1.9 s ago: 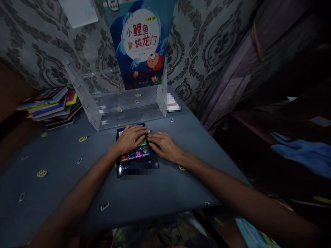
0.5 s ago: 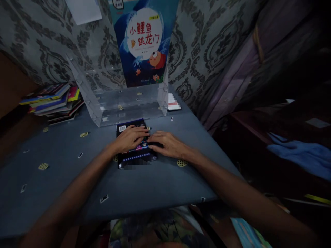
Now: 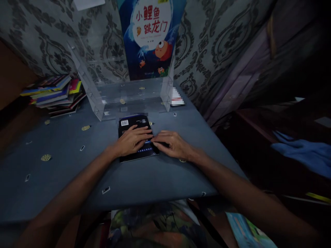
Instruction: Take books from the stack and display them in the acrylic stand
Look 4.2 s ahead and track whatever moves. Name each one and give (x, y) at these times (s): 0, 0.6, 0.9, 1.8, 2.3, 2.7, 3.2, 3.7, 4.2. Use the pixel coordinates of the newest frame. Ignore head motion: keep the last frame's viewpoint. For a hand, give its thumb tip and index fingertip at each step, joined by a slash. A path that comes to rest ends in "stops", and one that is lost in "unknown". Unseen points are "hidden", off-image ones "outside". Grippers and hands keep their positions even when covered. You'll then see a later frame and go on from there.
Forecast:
dark blue magazine: (137, 136) (137, 136) (137, 136) (137, 136) (137, 136) (137, 136) (137, 136) (137, 141) (139, 152)
left hand: (144, 140)/(153, 137) (149, 148)/(157, 145) (151, 156)/(158, 151) (124, 170)/(130, 164) (121, 172)/(127, 165) (121, 171)/(127, 164) (120, 170)/(129, 164) (121, 141)/(125, 129) (127, 148)/(129, 135)
right hand: (153, 143)/(149, 144) (157, 148)/(154, 152) (158, 149)/(157, 155) (157, 150)/(156, 155) (129, 169)/(122, 160) (116, 158)/(110, 150) (133, 130)/(129, 123) (142, 136)/(138, 127) (146, 147)/(138, 139)

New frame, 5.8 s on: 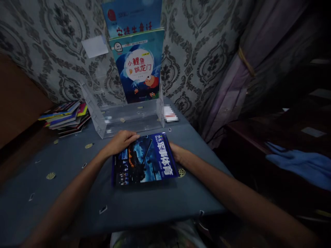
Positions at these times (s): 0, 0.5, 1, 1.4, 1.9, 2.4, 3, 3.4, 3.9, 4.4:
dark blue magazine: (144, 159) (140, 157) (137, 150) stops
left hand: (140, 135)/(130, 143) (134, 145)/(136, 141) (143, 152)/(145, 141) (140, 147)/(143, 140) (135, 147)/(131, 140) (148, 146)/(149, 137) (155, 148)/(156, 139) (156, 150)/(159, 143) (160, 168)/(163, 148) (158, 160)/(161, 145)

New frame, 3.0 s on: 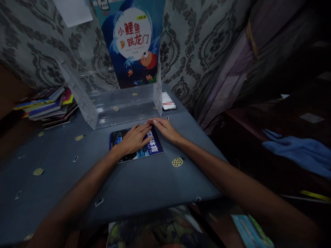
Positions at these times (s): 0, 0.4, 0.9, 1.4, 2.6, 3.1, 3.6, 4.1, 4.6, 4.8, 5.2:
left hand: (152, 138)/(153, 128) (152, 140)/(156, 133) (157, 158)/(160, 138) (155, 150)/(158, 135) (151, 153)/(160, 146) (151, 156)/(156, 148) (151, 156)/(155, 150) (145, 159)/(150, 151) (130, 162)/(135, 155) (121, 165)/(127, 157) (116, 165)/(120, 159)
right hand: (151, 120)/(146, 121) (151, 120)/(146, 123) (151, 122)/(145, 123) (152, 121)/(145, 123) (150, 131)/(143, 127) (155, 142)/(146, 132) (155, 146)/(147, 132) (155, 146)/(147, 132) (155, 146)/(146, 133) (155, 146)/(146, 132) (153, 145)/(145, 136)

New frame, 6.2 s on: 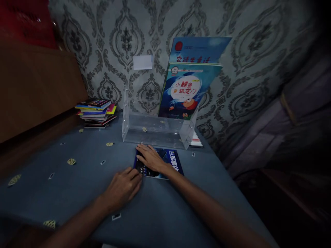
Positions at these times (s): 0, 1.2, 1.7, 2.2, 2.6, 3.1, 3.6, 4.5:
dark blue magazine: (158, 163) (161, 173) (161, 166) stops
left hand: (139, 180)/(141, 179) (146, 189)/(147, 182) (148, 184)/(152, 171) (116, 152)/(113, 145) (92, 142)/(90, 139) unknown
right hand: (137, 156)/(135, 148) (171, 166)/(170, 157) (167, 158)/(165, 150) (168, 157)/(166, 150) (171, 156)/(169, 148) (174, 155)/(172, 150) (172, 156)/(169, 150) (169, 156)/(167, 147)

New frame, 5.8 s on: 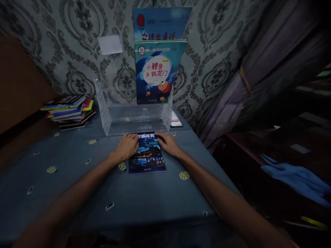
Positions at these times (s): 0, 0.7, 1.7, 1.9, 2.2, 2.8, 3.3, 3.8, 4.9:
left hand: (138, 143)/(141, 140) (148, 139)/(155, 135) (154, 139)/(155, 136) (153, 139)/(155, 136) (153, 139)/(155, 136) (155, 142)/(157, 137) (154, 143)/(158, 140) (153, 145)/(158, 142) (156, 153)/(160, 147)
right hand: (158, 139)/(152, 134) (160, 139)/(154, 129) (161, 138)/(155, 130) (161, 138)/(155, 129) (160, 138)/(155, 132) (160, 139)/(155, 133) (162, 144)/(156, 138) (161, 150)/(153, 144) (165, 156)/(155, 150)

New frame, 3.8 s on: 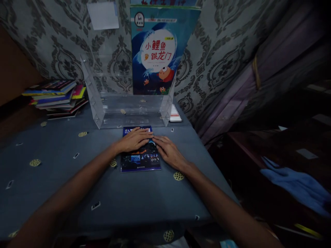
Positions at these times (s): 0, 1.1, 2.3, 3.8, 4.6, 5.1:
left hand: (148, 141)/(154, 137) (151, 150)/(156, 143) (152, 152)/(157, 145) (153, 175)/(158, 150) (154, 172)/(159, 158) (154, 172)/(157, 164)
right hand: (156, 146)/(148, 139) (160, 153)/(149, 146) (154, 170)/(151, 150) (155, 169)/(152, 157) (155, 169)/(153, 163) (156, 169)/(154, 166)

